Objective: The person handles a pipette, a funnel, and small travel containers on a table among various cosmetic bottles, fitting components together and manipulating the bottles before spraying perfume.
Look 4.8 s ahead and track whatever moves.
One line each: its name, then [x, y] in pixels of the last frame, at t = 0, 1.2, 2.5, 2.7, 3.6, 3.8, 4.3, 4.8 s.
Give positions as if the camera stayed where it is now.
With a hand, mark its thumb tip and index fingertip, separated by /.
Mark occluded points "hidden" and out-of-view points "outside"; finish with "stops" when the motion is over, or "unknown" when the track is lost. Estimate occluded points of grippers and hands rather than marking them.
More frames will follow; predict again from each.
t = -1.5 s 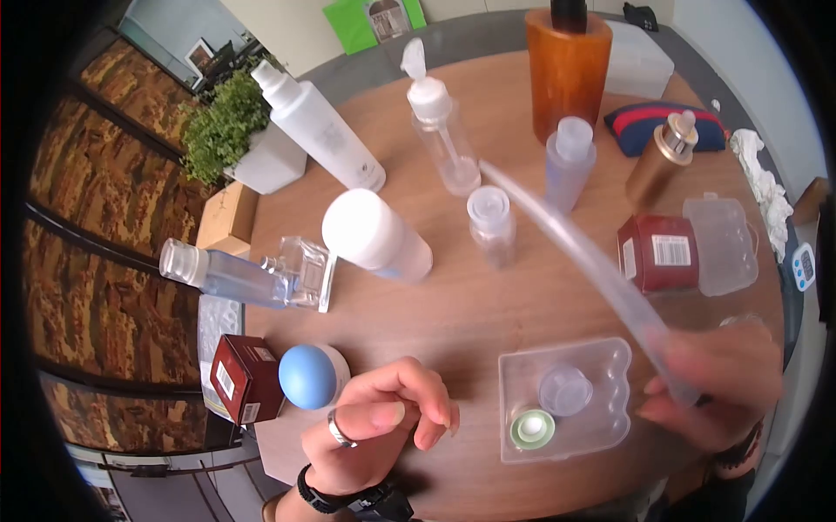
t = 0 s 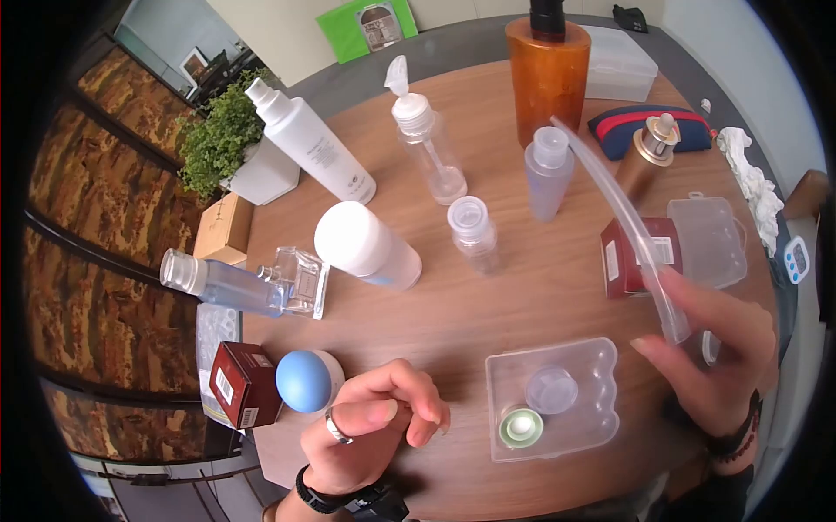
long translucent plastic pipette: [632, 224] [705, 190] [651, 217] [569, 290] [653, 212] [626, 237] [636, 231] [664, 207]
left hand: [369, 414]/[425, 415] [363, 411]/[418, 413] [364, 412]/[424, 411] [368, 409]/[423, 411] [369, 405]/[423, 410] [380, 394]/[425, 404] [390, 400]/[429, 407] [360, 408]/[420, 352]
right hand: [652, 360]/[677, 286] [692, 311]/[724, 234] [644, 367]/[673, 318] [620, 405]/[628, 369] [645, 360]/[675, 303] [642, 371]/[672, 314] [646, 359]/[679, 296] [662, 366]/[691, 302]

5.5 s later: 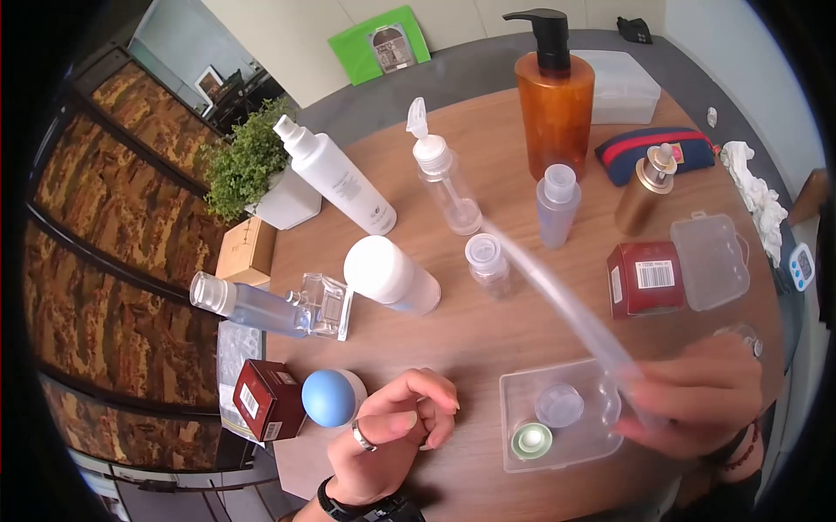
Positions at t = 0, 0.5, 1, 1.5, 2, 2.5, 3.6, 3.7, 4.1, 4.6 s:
long translucent plastic pipette: [579, 317] [657, 237] [682, 258] [661, 284] [635, 302] [689, 292] [697, 375] [672, 333] [591, 300] [660, 234]
left hand: [395, 427]/[451, 404] [388, 416]/[441, 403] [308, 390]/[352, 439] [380, 488]/[362, 471] [398, 418]/[356, 362] [468, 380]/[458, 341] [469, 395]/[446, 405] [468, 392]/[443, 406] [476, 392]/[444, 408] [476, 385]/[444, 409]
right hand: [622, 418]/[632, 397] [655, 363]/[682, 312] [674, 361]/[709, 325] [660, 381]/[689, 347] [641, 396]/[667, 360] [710, 357]/[736, 315] [759, 442]/[749, 369] [734, 429]/[739, 361] [627, 402]/[628, 375] [663, 363]/[676, 312]

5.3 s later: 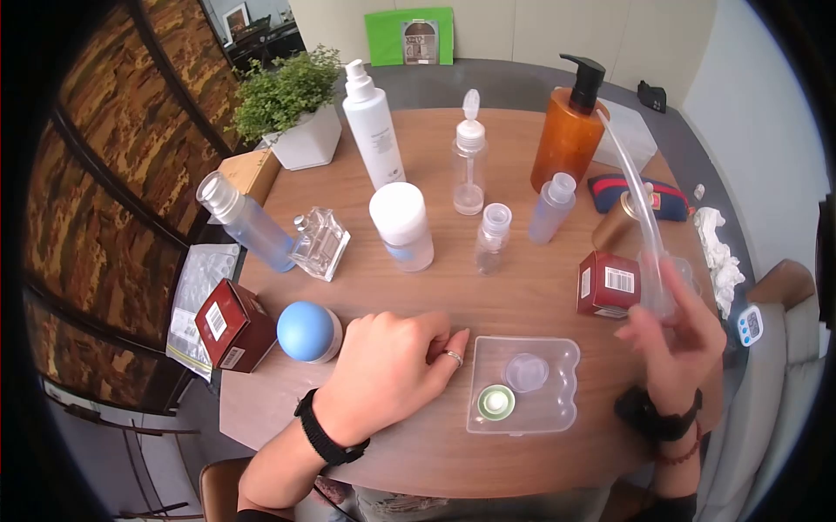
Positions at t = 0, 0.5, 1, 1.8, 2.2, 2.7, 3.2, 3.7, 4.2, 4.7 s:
long translucent plastic pipette: [643, 209] [653, 122] [635, 233] [578, 254] [626, 237] [526, 244] [544, 265] [545, 285] [625, 241] [624, 247]
right hand: [636, 315]/[657, 259] [652, 196]/[660, 141] [638, 327]/[660, 266] [581, 367]/[587, 324] [629, 343]/[646, 296] [553, 356]/[551, 311] [561, 382]/[571, 329] [573, 389]/[585, 346] [623, 348]/[642, 290] [616, 340]/[638, 291]

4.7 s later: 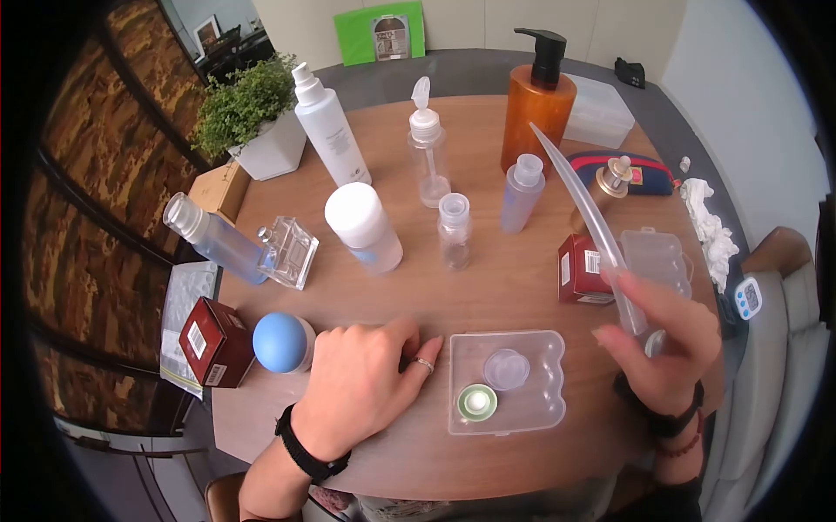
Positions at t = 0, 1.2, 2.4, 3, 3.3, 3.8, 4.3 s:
long translucent plastic pipette: [600, 228] [604, 98] [665, 432] [664, 415] [647, 358] [589, 376] [570, 376]
left hand: [430, 352]/[404, 357] [431, 350]/[404, 358] [421, 375]/[404, 359] [499, 408]/[533, 335] [490, 391]/[504, 347] [498, 400]/[505, 346] [496, 397]/[506, 344]
right hand: [599, 331]/[617, 277] [618, 193]/[627, 132] [719, 440]/[698, 416] [745, 405]/[725, 385] [749, 341]/[722, 312] [655, 433]/[651, 365] [581, 431]/[582, 367]

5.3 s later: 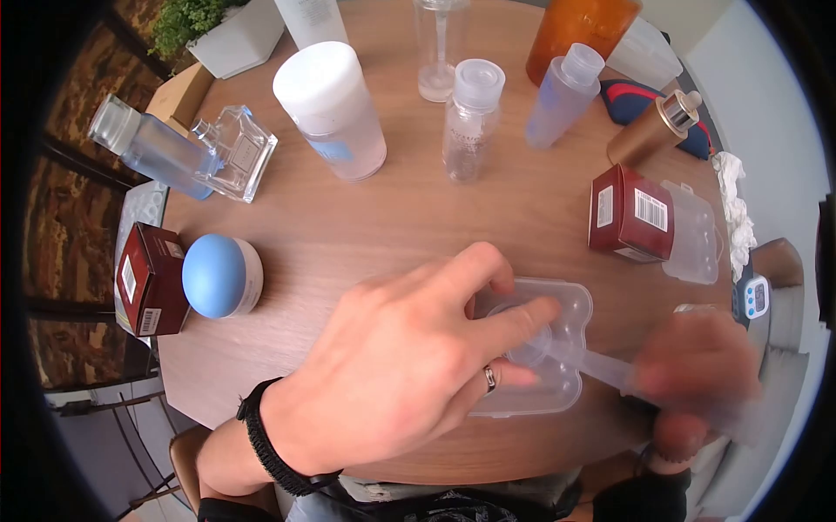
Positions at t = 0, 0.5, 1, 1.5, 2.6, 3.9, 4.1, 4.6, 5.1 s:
long translucent plastic pipette: [624, 376] [628, 388] [637, 383] [647, 384] [624, 387] [624, 385] [613, 376] [610, 377] [607, 383]
right hand: [680, 466]/[661, 368] [643, 504]/[653, 388] [655, 501]/[648, 386] [700, 478]/[676, 382] [635, 488]/[646, 382] [661, 486]/[655, 375] [649, 479]/[646, 372] [637, 475]/[635, 372] [626, 488]/[633, 386]

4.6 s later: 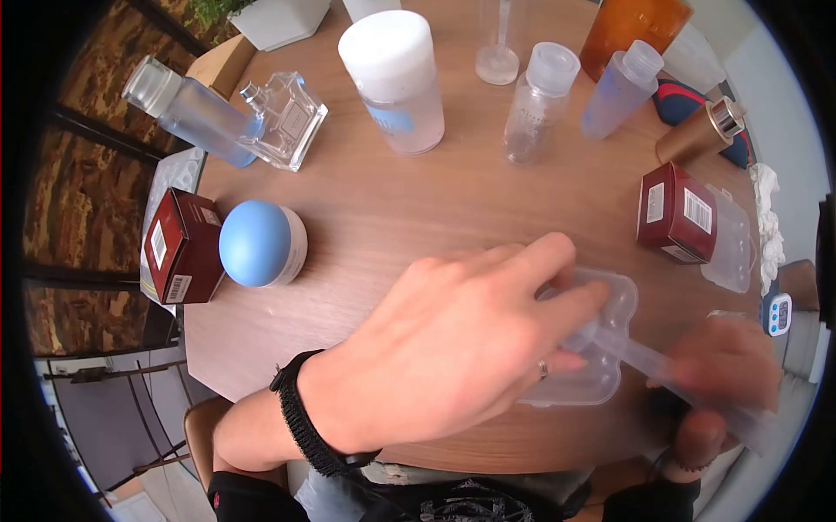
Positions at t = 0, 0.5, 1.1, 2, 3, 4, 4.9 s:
long translucent plastic pipette: [660, 368] [656, 375] [679, 378] [710, 378] [686, 379] [715, 402] [703, 395]
small clear plastic funnel: [576, 334] [580, 334] [579, 338] [576, 304] [562, 243] [600, 333] [604, 331]
left hand: [551, 361]/[588, 294] [552, 361]/[593, 292] [558, 357]/[601, 297] [555, 323]/[581, 276] [571, 276]/[537, 214] [572, 372]/[612, 297] [571, 368]/[605, 306]
right hand: [678, 467]/[679, 367] [666, 480]/[676, 380] [686, 481]/[696, 380] [747, 460]/[742, 389] [668, 415]/[673, 369] [744, 456]/[735, 413] [717, 470]/[719, 400]

